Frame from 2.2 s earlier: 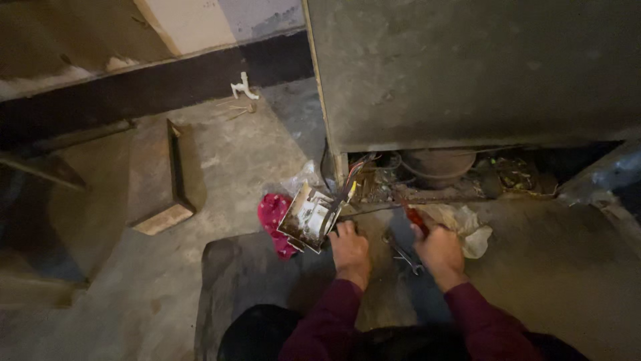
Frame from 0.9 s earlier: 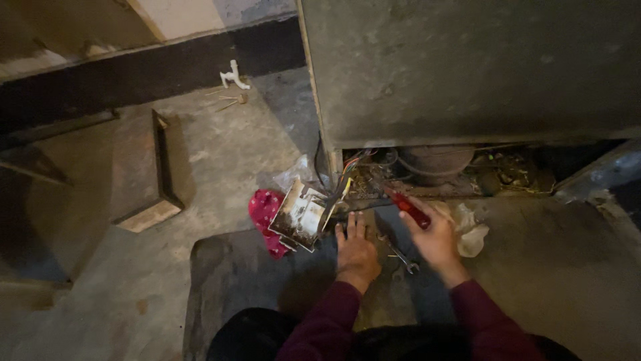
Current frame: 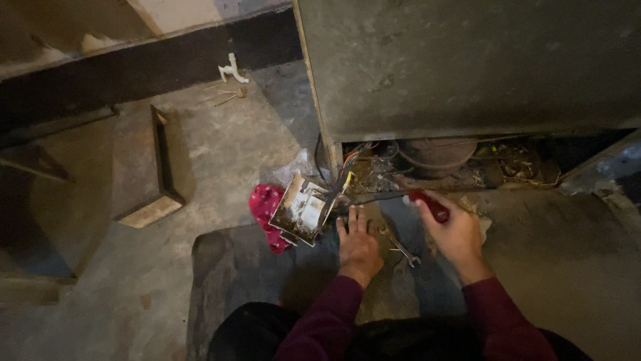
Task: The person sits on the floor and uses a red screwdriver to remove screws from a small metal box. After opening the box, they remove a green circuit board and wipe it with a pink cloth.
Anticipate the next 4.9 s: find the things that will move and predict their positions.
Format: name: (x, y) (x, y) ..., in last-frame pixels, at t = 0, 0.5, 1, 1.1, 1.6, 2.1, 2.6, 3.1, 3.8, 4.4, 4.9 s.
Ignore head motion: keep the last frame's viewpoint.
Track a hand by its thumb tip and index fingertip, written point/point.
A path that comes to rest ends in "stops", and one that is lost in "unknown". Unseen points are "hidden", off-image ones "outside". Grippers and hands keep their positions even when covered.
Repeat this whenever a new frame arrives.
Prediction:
red screwdriver: (417, 197) (391, 211) (398, 209) (399, 209) (393, 205) (392, 211) (385, 203) (390, 203) (383, 203) (390, 203) (389, 200)
left hand: (376, 254)/(369, 221) (379, 244)/(370, 216) (378, 249)/(370, 217) (378, 251)/(369, 218) (378, 247)/(369, 217) (372, 247)/(367, 215) (377, 238)/(370, 213) (376, 243)/(364, 206) (372, 243)/(362, 206) (373, 246)/(365, 211) (376, 243)/(367, 210)
right hand: (422, 205)/(431, 197) (388, 232)/(402, 220) (396, 230)/(412, 246) (396, 228)/(410, 241) (390, 232)/(396, 238) (390, 242)/(398, 212) (381, 234)/(390, 223) (389, 220)/(402, 224) (379, 217)/(393, 229) (391, 220)/(398, 200) (389, 214)/(394, 193)

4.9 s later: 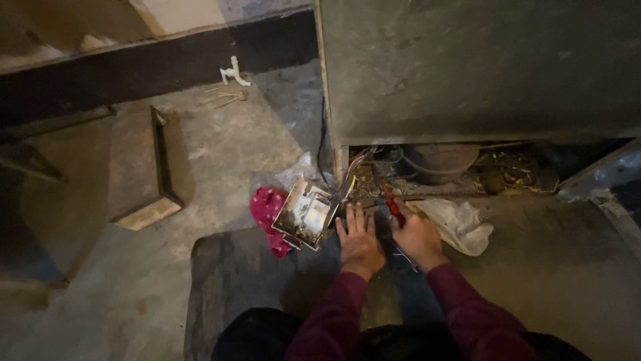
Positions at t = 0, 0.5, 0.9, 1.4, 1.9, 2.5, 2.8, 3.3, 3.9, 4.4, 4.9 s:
red screwdriver: (392, 205) (386, 214) (375, 208) (378, 209) (380, 205) (407, 215) (436, 219) (443, 201) (426, 173) (429, 168) (422, 207)
left hand: (378, 247)/(369, 214) (375, 247)/(368, 211) (376, 245)/(370, 216) (374, 244)/(368, 215) (379, 251)/(374, 215) (380, 244)/(370, 210) (390, 222)/(390, 197) (386, 205)/(388, 166) (372, 210)/(374, 172) (382, 205)/(380, 174) (354, 199)/(338, 176)
right hand: (391, 219)/(397, 197) (387, 229)/(393, 217) (374, 222)/(380, 204) (379, 225)/(385, 219) (377, 219)/(388, 228) (407, 230)/(428, 241) (442, 233)/(459, 219) (451, 217)/(467, 219) (432, 185)/(447, 197) (431, 179)/(443, 176) (423, 223)/(434, 203)

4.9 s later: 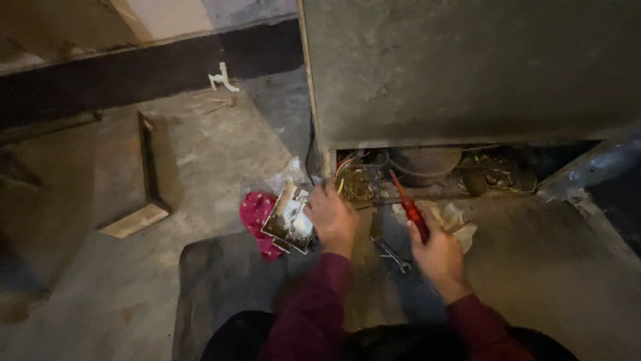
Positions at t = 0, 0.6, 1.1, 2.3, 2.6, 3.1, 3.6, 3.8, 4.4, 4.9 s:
red screwdriver: (410, 208) (416, 222) (412, 226) (444, 232) (457, 233) (437, 254) (410, 295) (372, 288) (360, 294) (366, 292)
small dirty white box with wires: (293, 219) (321, 230) (323, 225) (325, 228) (325, 228) (328, 227) (341, 238) stops
dark blocky electrical component: hidden (370, 243) (383, 243) (386, 244) (381, 245) stops
left hand: (345, 201)/(329, 178) (368, 211)/(353, 191) (363, 235)/(353, 206) (393, 258)/(392, 228) (375, 272)/(371, 261) (308, 242)/(297, 241) (331, 268)/(325, 254) (331, 274)/(310, 247) (333, 274)/(308, 241) (334, 274)/(316, 245)
right hand: (411, 223)/(422, 204) (422, 237)/(431, 224) (421, 236)/(428, 226) (452, 226)/(459, 226) (473, 229)/(473, 228) (467, 255)/(460, 250) (424, 315)/(429, 289) (372, 296)/(375, 277) (362, 315)/(362, 289) (368, 307)/(369, 281)

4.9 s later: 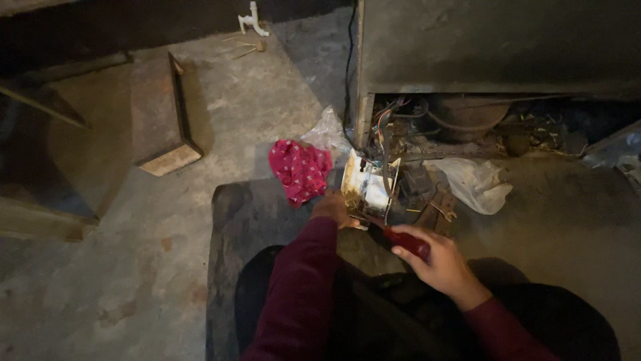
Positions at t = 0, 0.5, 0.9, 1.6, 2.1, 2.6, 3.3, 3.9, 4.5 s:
red screwdriver: (395, 236) (390, 241) (409, 233) (422, 225) (415, 246) (423, 251) (493, 215) (421, 210) (453, 203)
left hand: (357, 225)/(340, 197) (359, 224)/(339, 194) (359, 224)/(340, 195) (358, 225)/(352, 196) (364, 224)/(346, 192) (368, 224)/(341, 187) (371, 231)/(341, 178) (381, 232)/(342, 180) (365, 190)/(355, 159)
right hand: (396, 250)/(398, 226) (395, 257)/(394, 232) (412, 245)/(409, 228) (427, 235)/(427, 221) (413, 262)/(412, 240) (420, 264)/(418, 245) (518, 225)/(515, 213) (413, 219)/(425, 202) (464, 209)/(466, 198)

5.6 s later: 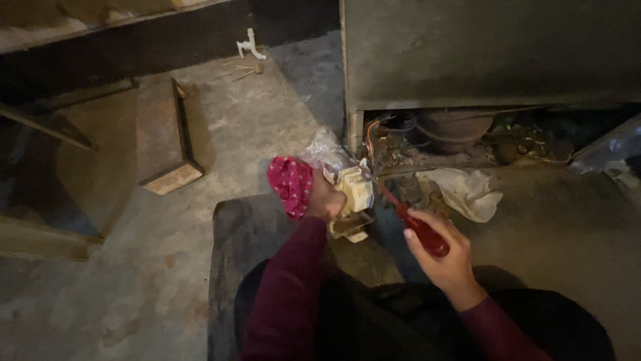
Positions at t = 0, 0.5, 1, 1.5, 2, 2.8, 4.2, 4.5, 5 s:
red screwdriver: (408, 216) (405, 225) (403, 243) (401, 221) (387, 221) (397, 231) (398, 226) (403, 226) (396, 237)
small dirty white box with wires: (353, 200) (360, 190) (355, 203) (344, 198) (337, 196) (350, 207) (343, 195) stops
left hand: (346, 193)/(331, 164) (353, 189)/(345, 161) (357, 169)/(345, 168) (333, 181)/(329, 163) (323, 177)/(325, 164) (332, 185)/(337, 179) (327, 181)/(331, 173) (327, 183)/(330, 174) (331, 184)/(334, 175)
right hand: (408, 231)/(414, 212) (403, 238)/(404, 218) (404, 254)/(402, 236) (404, 239)/(405, 216) (394, 246)/(391, 216) (403, 250)/(412, 229) (413, 234)/(413, 253) (410, 240)/(415, 233) (408, 237)/(396, 247)

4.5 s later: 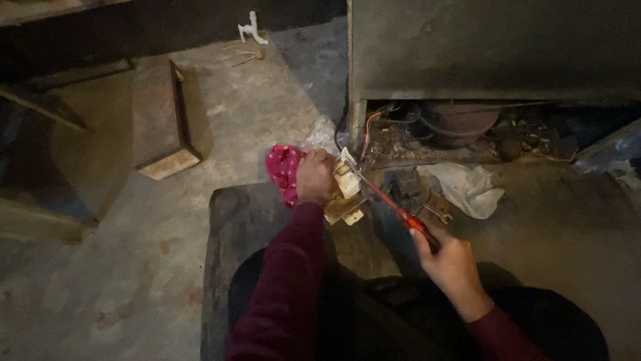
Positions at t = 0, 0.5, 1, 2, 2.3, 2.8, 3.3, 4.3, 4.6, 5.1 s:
red screwdriver: (408, 219) (399, 230) (407, 220) (414, 209) (412, 217) (417, 211) (421, 208) (424, 203) (427, 204) (414, 206)
right hand: (414, 233)/(419, 226) (412, 230)/(399, 240) (430, 222)/(420, 213) (426, 231)/(435, 213) (439, 219)/(439, 217) (456, 215)/(469, 201) (452, 219)/(460, 204) (450, 228)/(451, 214) (478, 211)/(464, 212) (432, 229)/(445, 217)

